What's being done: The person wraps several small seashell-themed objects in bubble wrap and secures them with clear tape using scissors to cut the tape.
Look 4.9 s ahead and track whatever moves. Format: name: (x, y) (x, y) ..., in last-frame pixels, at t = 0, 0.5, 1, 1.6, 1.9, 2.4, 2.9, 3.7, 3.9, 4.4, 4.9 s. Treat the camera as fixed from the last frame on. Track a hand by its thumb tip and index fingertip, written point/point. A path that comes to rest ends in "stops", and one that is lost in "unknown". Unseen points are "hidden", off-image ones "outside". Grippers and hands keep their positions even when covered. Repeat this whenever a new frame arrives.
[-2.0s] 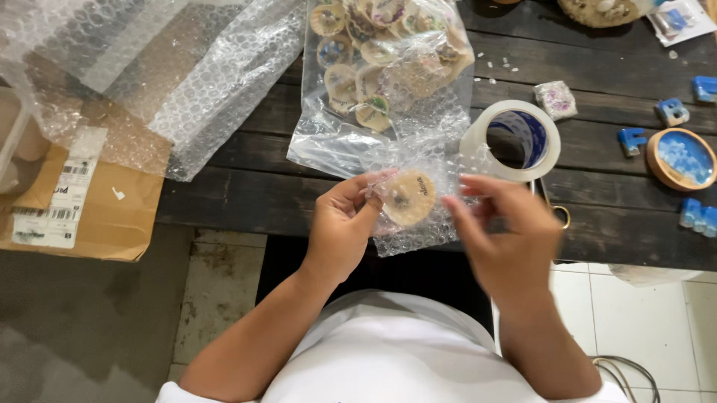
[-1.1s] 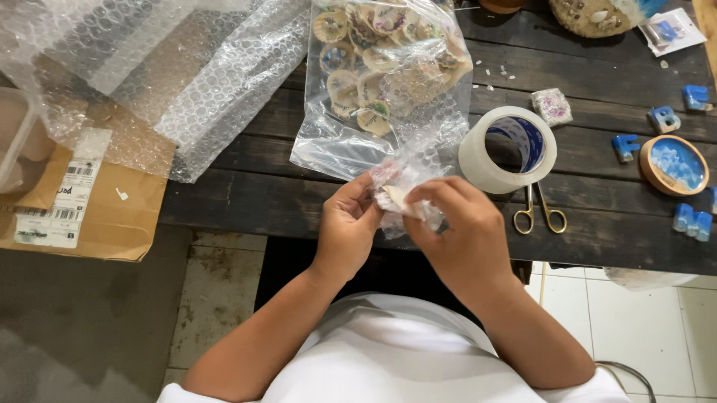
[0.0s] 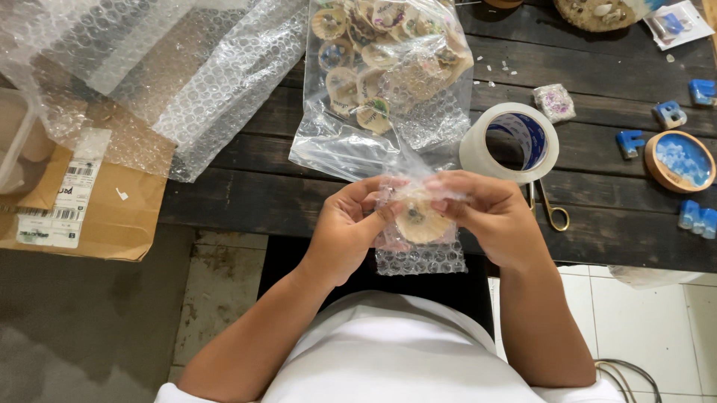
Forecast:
round shell ornament in bubble wrap: (420, 219) (420, 233) (423, 228) (427, 227) (426, 215) (429, 215) (427, 201) (423, 213) (426, 221) (419, 229) (415, 222)
left hand: (402, 203)/(401, 183) (399, 218)/(411, 202) (386, 219)/(408, 211) (417, 229)/(427, 187) (411, 215)/(423, 177) (415, 219)/(429, 176) (408, 209)/(429, 190) (418, 246)/(416, 182) (412, 215)/(431, 216) (423, 246)/(427, 245) (415, 222)/(415, 226)
right hand: (431, 203)/(428, 191) (462, 212)/(432, 214) (431, 221)/(426, 186) (443, 223)/(440, 191) (440, 222)/(437, 188) (446, 214)/(440, 187) (451, 213)/(436, 170) (440, 234)/(447, 180) (428, 226)/(431, 208) (436, 250)/(437, 242) (442, 240)/(426, 231)

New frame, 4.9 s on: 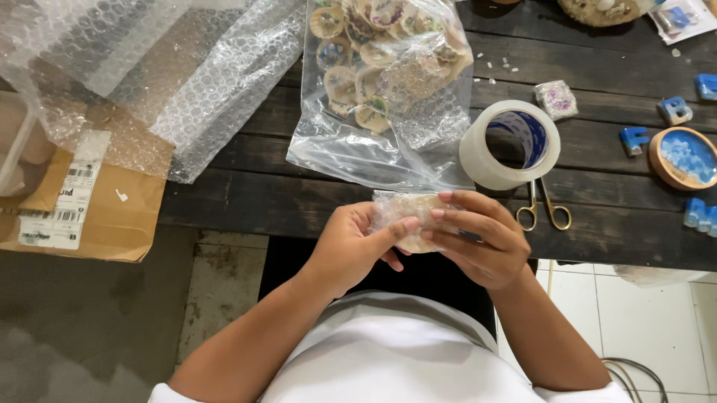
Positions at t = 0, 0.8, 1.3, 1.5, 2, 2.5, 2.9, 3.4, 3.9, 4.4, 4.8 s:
round shell ornament in bubble wrap: (414, 223) (454, 281) (393, 119) (358, 62) (480, 250) (389, 251) (361, 254) (296, 233) (329, 251) (273, 238) (379, 165)
roll of clear tape: (510, 144) (491, 186) (470, 201) (474, 202) (466, 181) (437, 255) (419, 263) (380, 257) (412, 273) (388, 254) (460, 205)
small loose piece of bubble wrap: (425, 95) (442, 143) (430, 119) (396, 61) (361, 85) stops
left hand: (414, 222)/(415, 227) (437, 280)/(446, 266) (371, 126)/(400, 111) (340, 71)/(357, 68) (467, 253)/(475, 232) (387, 235)/(396, 229) (359, 231)/(374, 228) (336, 227)/(355, 226) (339, 214)/(360, 245) (359, 177)/(376, 204) (370, 179)/(407, 148)
right hand: (441, 241)/(425, 232) (484, 241)/(487, 248) (470, 264)/(483, 239) (483, 259)/(490, 237) (475, 225)/(489, 208) (470, 234)/(451, 217) (467, 241)/(469, 238) (497, 256)/(485, 235) (490, 252)/(470, 249) (563, 260)/(551, 270) (625, 173)/(626, 170)

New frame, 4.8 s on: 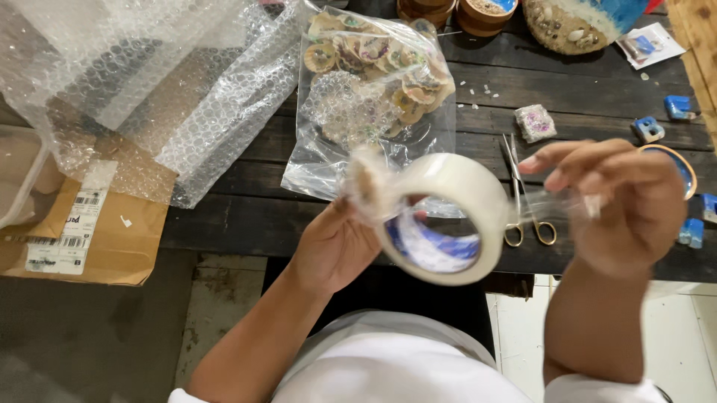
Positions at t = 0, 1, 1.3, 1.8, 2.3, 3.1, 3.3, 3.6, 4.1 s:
round shell ornament in bubble wrap: (369, 185) (421, 171) (415, 181) (414, 187) (396, 183) (394, 175) (387, 174) (387, 174) (396, 168)
roll of clear tape: (443, 219) (435, 233) (426, 237) (422, 245) (414, 240) (406, 236) (404, 239) (398, 241) (401, 236)
left hand: (360, 198)/(394, 169) (425, 182)/(428, 165) (426, 187)/(427, 164) (420, 195)/(427, 173) (410, 188)/(415, 168) (405, 183)/(409, 184) (396, 181)/(387, 201) (389, 178)/(396, 195) (396, 170)/(366, 200)
right hand: (589, 187)/(588, 185) (453, 171)/(453, 168) (447, 168)/(453, 160) (445, 171)/(449, 165) (428, 157)/(418, 162) (412, 169)/(393, 161) (405, 164)/(389, 157) (405, 167)/(391, 155) (409, 157)/(406, 115)

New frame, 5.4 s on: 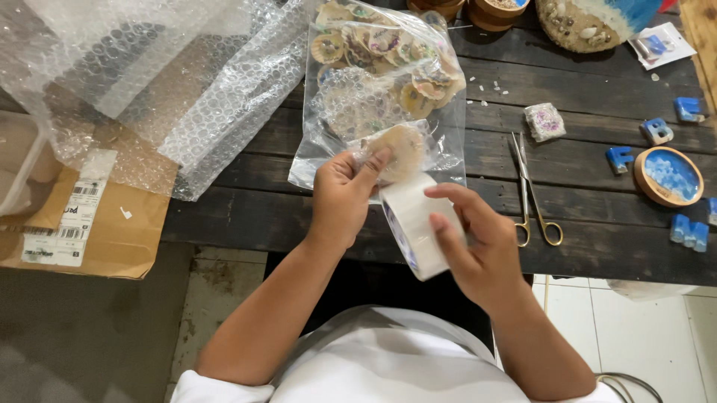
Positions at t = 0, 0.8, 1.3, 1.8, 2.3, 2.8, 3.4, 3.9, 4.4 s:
round shell ornament in bubble wrap: (394, 153) (404, 125) (437, 126) (434, 119) (424, 116) (432, 117) (430, 107) (419, 88) (424, 89)
roll of clear tape: (423, 226) (427, 223) (433, 218) (424, 207) (420, 208) (419, 205) (418, 201) (414, 191) (414, 189)
gold-handled scissors: (527, 188) (527, 188) (527, 188) (530, 213) (533, 245) (525, 175) (502, 143) (488, 127) (489, 129)
left hand: (388, 149)/(388, 166) (416, 149)/(403, 143) (441, 155)/(425, 147) (438, 143)/(419, 133) (430, 134)/(420, 122) (437, 138)/(424, 131) (436, 126)/(414, 133) (426, 105)/(412, 95) (431, 105)/(413, 107)
right hand: (434, 220)/(429, 195) (434, 204)/(427, 179) (535, 221)/(546, 208) (536, 255)/(543, 242) (565, 279)/(563, 262) (573, 228)/(551, 177) (566, 157)/(535, 146) (557, 141)/(526, 128) (551, 143)/(523, 133)

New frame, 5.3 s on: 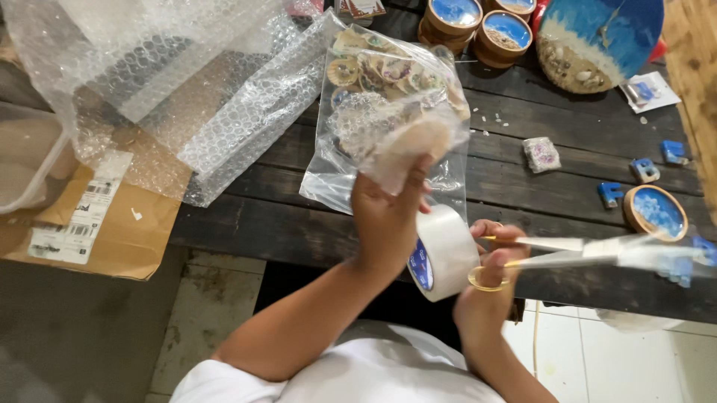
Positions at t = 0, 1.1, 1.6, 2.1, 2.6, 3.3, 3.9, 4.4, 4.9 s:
round shell ornament in bubble wrap: (412, 148) (451, 177) (461, 184) (465, 187) (490, 213) (478, 242) (478, 223) (464, 200) (466, 206)
roll of clear tape: (441, 253) (417, 205) stops
gold-handled scissors: (583, 251) (609, 260) (596, 278) (597, 261) (636, 248) (637, 243) (540, 199) (497, 202) (527, 213)
left hand: (428, 157)/(414, 163) (461, 194)/(455, 179) (471, 201)/(459, 188) (472, 208)/(462, 201) (480, 229)/(476, 195) (480, 233)/(478, 224) (469, 214)/(453, 209) (448, 209)/(410, 207) (450, 221)/(417, 200)
right hand: (510, 255)/(502, 232) (525, 243)/(514, 243) (514, 249)/(515, 245) (494, 219)/(518, 230) (516, 219)/(554, 229) (514, 233)/(555, 240) (503, 221)/(518, 213) (495, 237)/(509, 230) (483, 215)/(501, 215)

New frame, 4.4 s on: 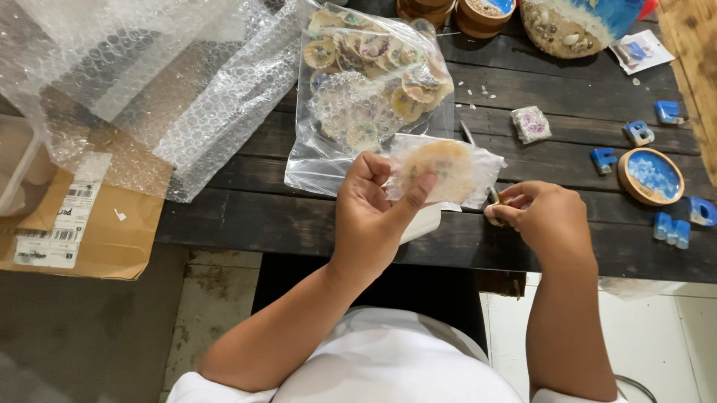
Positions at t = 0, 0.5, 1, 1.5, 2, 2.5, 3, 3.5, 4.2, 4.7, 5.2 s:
round shell ornament in bubble wrap: (444, 171) (448, 178) (494, 172) (477, 167) (448, 195) (446, 192) (444, 194) (446, 194) (447, 208) (448, 212) (436, 219)
roll of clear tape: (409, 210) (409, 210) (401, 187) (408, 189) stops
gold-handled scissors: (483, 174) (498, 174) stops
left hand: (428, 182)/(390, 183) (431, 194)/(398, 175) (429, 205)/(384, 171) (436, 234)/(432, 210) (435, 229)/(447, 212) (415, 216)/(442, 215) (440, 226)/(439, 218) (439, 232)/(432, 224) (442, 209)/(422, 182) (438, 208)/(437, 200) (431, 214)/(428, 192)
right hand: (487, 211)/(501, 203) (467, 187)/(486, 186) (497, 185)/(506, 185) (486, 181)/(491, 183) (444, 227)/(450, 221) (448, 222)/(455, 212) (434, 235)/(454, 218) (446, 224)/(446, 193) (433, 236)/(445, 211) (448, 228)/(468, 182) (445, 229)/(460, 185)

